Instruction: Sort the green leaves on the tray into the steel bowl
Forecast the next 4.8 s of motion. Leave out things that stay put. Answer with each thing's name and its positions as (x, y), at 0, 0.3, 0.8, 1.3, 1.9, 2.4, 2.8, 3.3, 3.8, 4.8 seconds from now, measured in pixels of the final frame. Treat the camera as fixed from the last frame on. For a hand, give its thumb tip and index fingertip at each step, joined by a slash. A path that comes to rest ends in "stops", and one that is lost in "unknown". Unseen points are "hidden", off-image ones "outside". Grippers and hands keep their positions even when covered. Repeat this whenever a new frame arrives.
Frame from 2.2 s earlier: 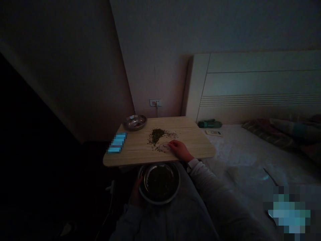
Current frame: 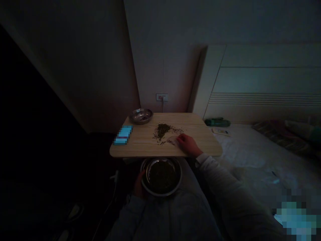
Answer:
clear plastic scraper: (173, 140) (171, 139) (163, 137) (159, 140) (158, 142) (172, 143) (171, 146) (169, 150) (167, 142) (167, 143)
right hand: (177, 138)/(177, 141) (174, 136)/(174, 138) (165, 134)/(165, 135) (161, 136)/(161, 136) (161, 138)/(160, 139) (176, 140)/(175, 142) (175, 143)/(175, 145) (172, 147)/(172, 149) (173, 139)/(171, 141) (172, 140)/(170, 142)

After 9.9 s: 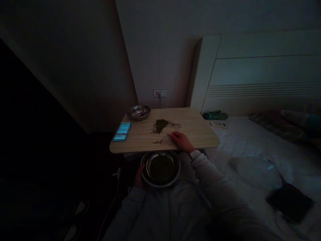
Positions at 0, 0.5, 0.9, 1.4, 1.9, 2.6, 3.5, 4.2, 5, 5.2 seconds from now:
clear plastic scraper: (166, 139) (166, 139) (165, 141) (164, 144) (167, 139) (167, 139) (165, 139) (164, 140) (161, 143) (160, 144)
right hand: (170, 135)/(169, 138) (169, 136)/(168, 139) (168, 138)/(168, 141) (167, 140)/(168, 143) (170, 136)/(171, 139) (170, 135)/(170, 138) (169, 136)/(169, 139) (167, 137)/(168, 140) (164, 138)/(165, 142) (164, 140)/(164, 143)

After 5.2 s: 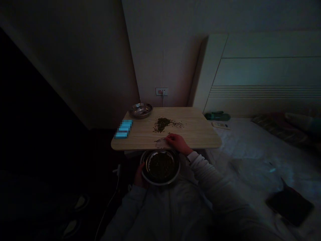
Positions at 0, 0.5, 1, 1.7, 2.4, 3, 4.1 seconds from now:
clear plastic scraper: (161, 143) (168, 137) stops
right hand: (165, 139)/(166, 142) (172, 134)/(172, 137) (173, 133)/(173, 136) (171, 135)/(172, 138) stops

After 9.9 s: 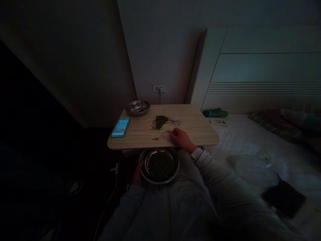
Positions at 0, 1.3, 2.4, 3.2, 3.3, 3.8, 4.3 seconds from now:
clear plastic scraper: (166, 135) (179, 124) (160, 137) (165, 134) (165, 133) (161, 136) (163, 138)
right hand: (171, 135)/(171, 135) (184, 124)/(183, 124) (164, 136)/(164, 137) (169, 132)/(169, 133) (167, 132)/(167, 133) (165, 135)/(165, 135) (167, 137)/(167, 137)

